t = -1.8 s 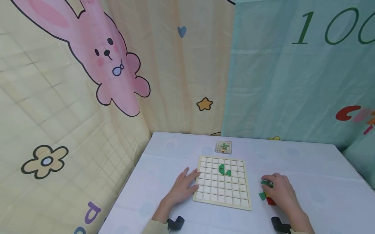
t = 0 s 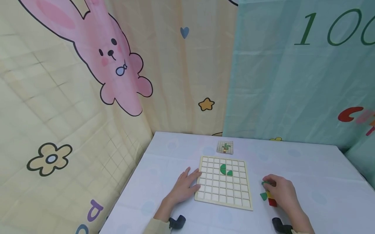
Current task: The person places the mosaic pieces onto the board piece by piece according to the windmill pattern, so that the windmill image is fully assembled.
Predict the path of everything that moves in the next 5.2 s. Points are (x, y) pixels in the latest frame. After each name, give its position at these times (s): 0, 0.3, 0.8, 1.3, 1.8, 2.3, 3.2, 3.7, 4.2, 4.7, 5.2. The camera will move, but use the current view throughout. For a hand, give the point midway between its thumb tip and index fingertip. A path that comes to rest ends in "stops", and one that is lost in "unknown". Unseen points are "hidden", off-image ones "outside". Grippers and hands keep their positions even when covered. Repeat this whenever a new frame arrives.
green quarter-circle mosaic piece: (264, 183) (262, 182) (257, 178) (251, 174) (246, 171) (239, 171) (236, 173) stops
right hand: (264, 185) (261, 183) (256, 180) (252, 175) (247, 171) (241, 172) (237, 173) (236, 175) (236, 175) (236, 176) (244, 174)

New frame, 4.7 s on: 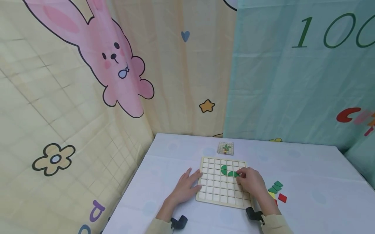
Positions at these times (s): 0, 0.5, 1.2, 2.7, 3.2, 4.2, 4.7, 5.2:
right hand: (237, 177) (244, 175) (258, 176) (279, 185) (277, 183) (277, 184) (280, 187) (281, 187)

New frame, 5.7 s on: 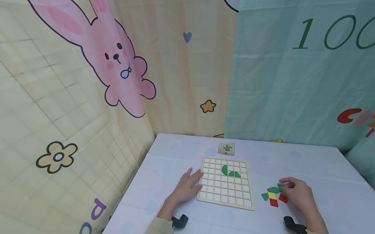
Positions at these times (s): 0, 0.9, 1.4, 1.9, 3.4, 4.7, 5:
green quarter-circle mosaic piece: (281, 186) (280, 182) (275, 179) (268, 176) (242, 172) (228, 177) (226, 178)
right hand: (282, 186) (279, 183) (274, 179) (268, 177) (241, 172) (228, 175) (225, 176)

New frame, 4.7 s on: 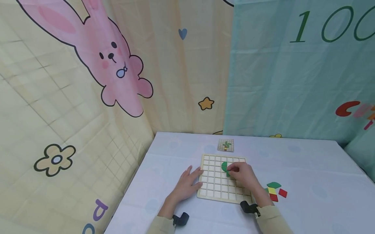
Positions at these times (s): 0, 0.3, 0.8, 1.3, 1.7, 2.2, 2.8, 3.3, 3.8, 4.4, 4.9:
right hand: (228, 172) (225, 173) (222, 173) (222, 174) (224, 172) (231, 170) (242, 174) (254, 179) (260, 188) (261, 193) (262, 191)

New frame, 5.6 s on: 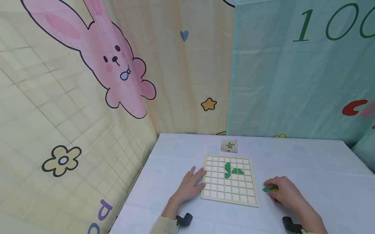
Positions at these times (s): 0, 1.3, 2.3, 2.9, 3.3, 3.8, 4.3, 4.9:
green quarter-circle mosaic piece: (266, 189) (266, 188) (262, 181) (253, 174) (249, 174) (243, 173) (236, 173) (229, 173)
right hand: (265, 191) (267, 190) (262, 181) (252, 177) (249, 176) (243, 175) (236, 175) (230, 173)

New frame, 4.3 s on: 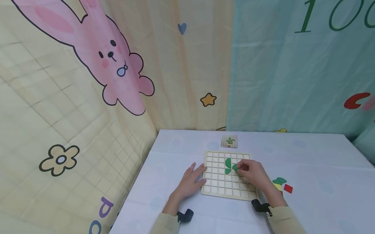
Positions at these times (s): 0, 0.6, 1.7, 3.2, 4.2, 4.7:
green quarter-circle mosaic piece: (236, 169) (229, 169) (222, 170) stops
right hand: (236, 171) (230, 169) (222, 170) (224, 169) (245, 169) (256, 172)

